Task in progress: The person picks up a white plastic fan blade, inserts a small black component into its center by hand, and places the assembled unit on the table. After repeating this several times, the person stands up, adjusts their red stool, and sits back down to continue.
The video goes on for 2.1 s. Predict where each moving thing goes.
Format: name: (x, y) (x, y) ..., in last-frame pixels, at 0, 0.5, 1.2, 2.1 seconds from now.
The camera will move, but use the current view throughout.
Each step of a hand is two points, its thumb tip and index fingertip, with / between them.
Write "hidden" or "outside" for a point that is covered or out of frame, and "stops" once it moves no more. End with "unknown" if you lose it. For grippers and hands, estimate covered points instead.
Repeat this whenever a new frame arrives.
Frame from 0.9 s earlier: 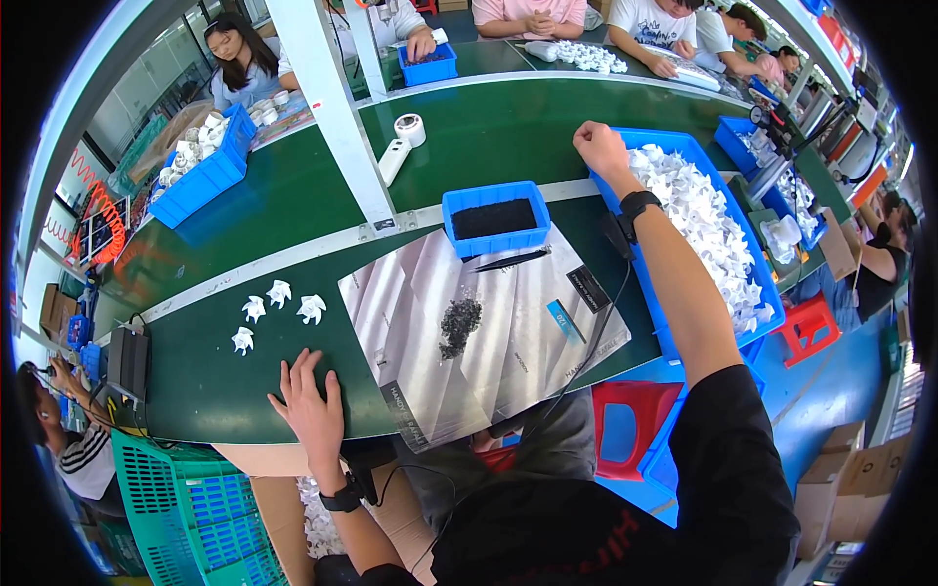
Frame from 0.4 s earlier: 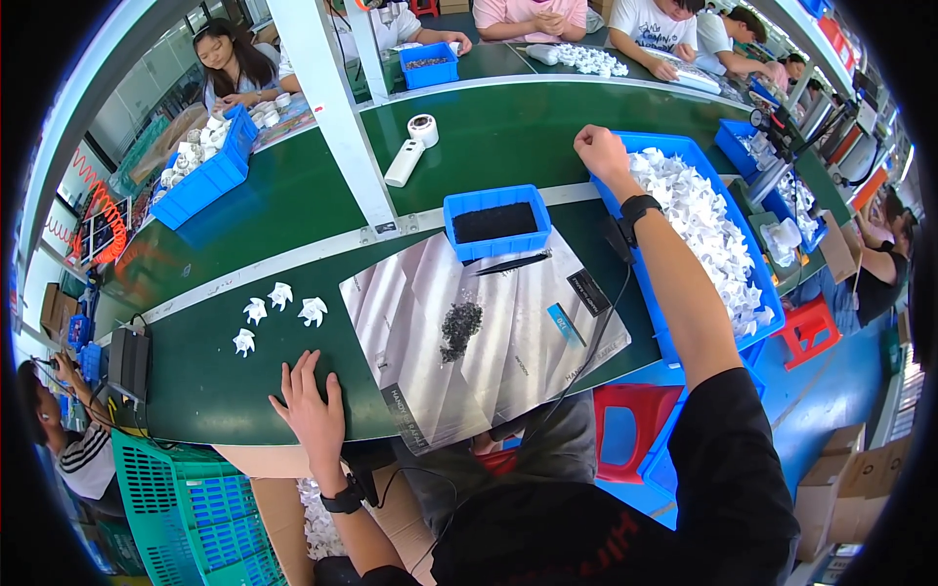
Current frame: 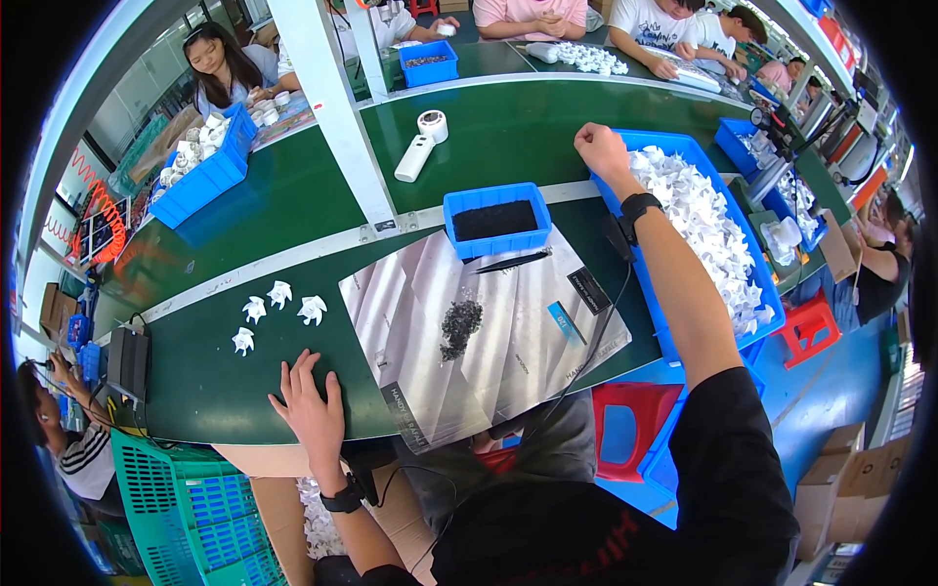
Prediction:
left hand: (328, 378)/(315, 359) (327, 379)/(317, 362) (308, 396)/(313, 355) (307, 397)/(311, 360)

